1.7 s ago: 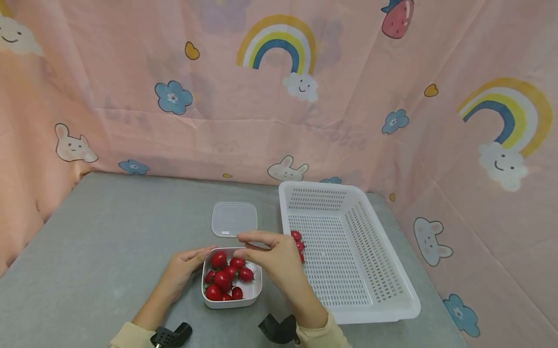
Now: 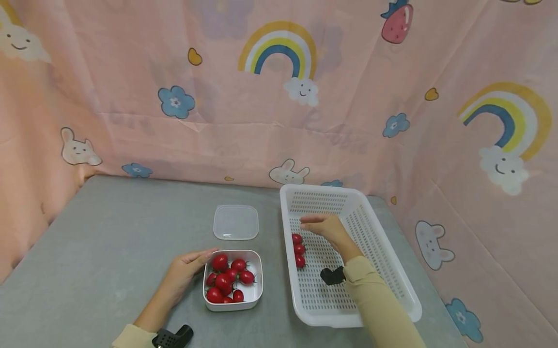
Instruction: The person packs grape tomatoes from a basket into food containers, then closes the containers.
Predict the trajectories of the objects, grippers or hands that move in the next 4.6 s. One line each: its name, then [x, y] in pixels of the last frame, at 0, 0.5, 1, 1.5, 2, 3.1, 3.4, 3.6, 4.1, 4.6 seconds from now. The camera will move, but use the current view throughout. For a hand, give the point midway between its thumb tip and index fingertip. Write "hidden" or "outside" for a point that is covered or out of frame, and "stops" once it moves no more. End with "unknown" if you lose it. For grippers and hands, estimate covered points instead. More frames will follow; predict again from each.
red grape tomato: [297, 239] [297, 239] [297, 239] [296, 238] [300, 220] [278, 217] [263, 223] [256, 227] [244, 237] [236, 244]
right hand: [309, 221] [309, 225] [304, 232] [303, 234] [309, 216] [290, 214] [274, 220] [267, 223] [255, 233] [246, 241]

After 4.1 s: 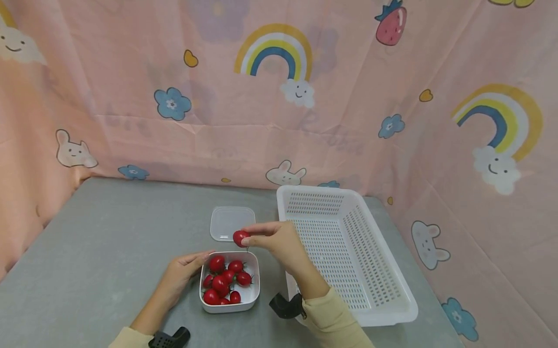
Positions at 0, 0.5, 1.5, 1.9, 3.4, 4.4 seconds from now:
red grape tomato: [241, 238] [232, 245] [225, 264] [226, 269] stops
right hand: [251, 233] [242, 242] [234, 260] [233, 264] [292, 214] [307, 226]

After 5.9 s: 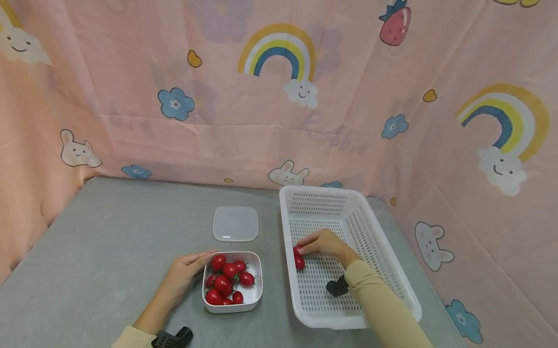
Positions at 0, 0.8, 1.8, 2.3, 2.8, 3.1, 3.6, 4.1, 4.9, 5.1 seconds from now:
red grape tomato: [297, 251] [299, 224] [276, 227] [265, 232] [249, 240] [240, 250] [230, 267] [224, 283] [227, 293] [229, 294]
right hand: [306, 246] [309, 221] [287, 223] [276, 228] [261, 236] [252, 245] [239, 262] [236, 278] [236, 291] [237, 291]

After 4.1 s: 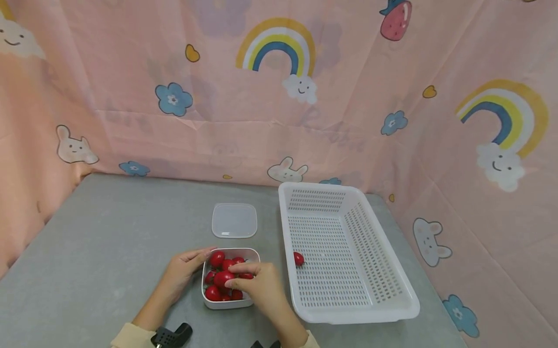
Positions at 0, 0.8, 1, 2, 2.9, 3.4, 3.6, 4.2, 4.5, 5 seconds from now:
red grape tomato: [223, 279] [226, 289] [228, 291] stops
red grape tomato: [299, 259] [299, 259] [299, 259] [299, 259] [299, 259] [299, 259] [299, 259] [298, 258] [298, 257] [303, 234]
right hand: [235, 275] [235, 287] [236, 287] [291, 225] [308, 231] [304, 244] [304, 248] [304, 254] [303, 253] [310, 230]

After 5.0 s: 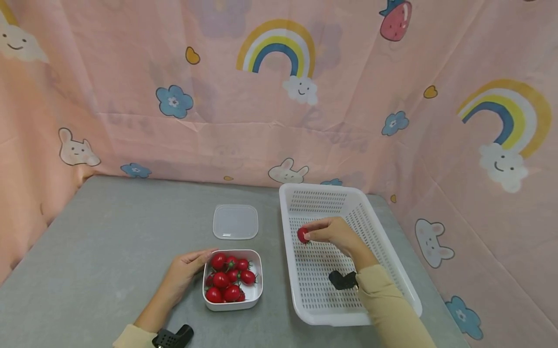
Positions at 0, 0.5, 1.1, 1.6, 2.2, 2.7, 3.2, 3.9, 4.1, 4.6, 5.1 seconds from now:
red grape tomato: [303, 235] [294, 225] [266, 229] [247, 240] [235, 262] [233, 273] stops
left hand: [223, 251] [223, 251] [223, 251] [223, 251] [223, 250] [223, 250] [223, 250] [224, 251] [224, 251] [217, 217] [222, 216]
right hand: [311, 231] [303, 221] [276, 224] [257, 234] [242, 257] [240, 269] [241, 269] [247, 231] [255, 214] [259, 207] [264, 218]

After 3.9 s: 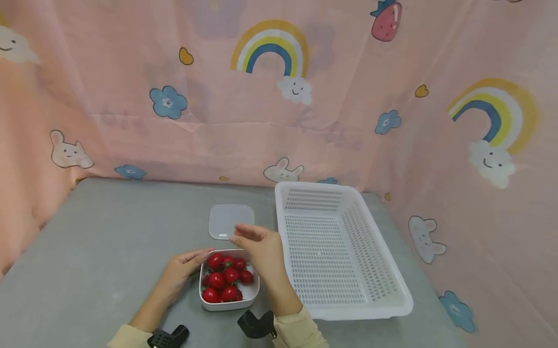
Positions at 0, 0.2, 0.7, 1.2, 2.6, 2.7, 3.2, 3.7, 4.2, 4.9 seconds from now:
translucent plastic container lid: [232, 221] [232, 221] [232, 221] [232, 221] [223, 216] [221, 214] [224, 213] [227, 220] [227, 232] [227, 242]
left hand: [221, 251] [220, 251] [212, 217] [218, 216] [210, 215] [210, 212] [209, 210] [212, 219] [211, 232] [211, 246]
right hand: [242, 230] [251, 213] [255, 207] [260, 218] [256, 212] [255, 211] [258, 211] [262, 218] [265, 231] [265, 245]

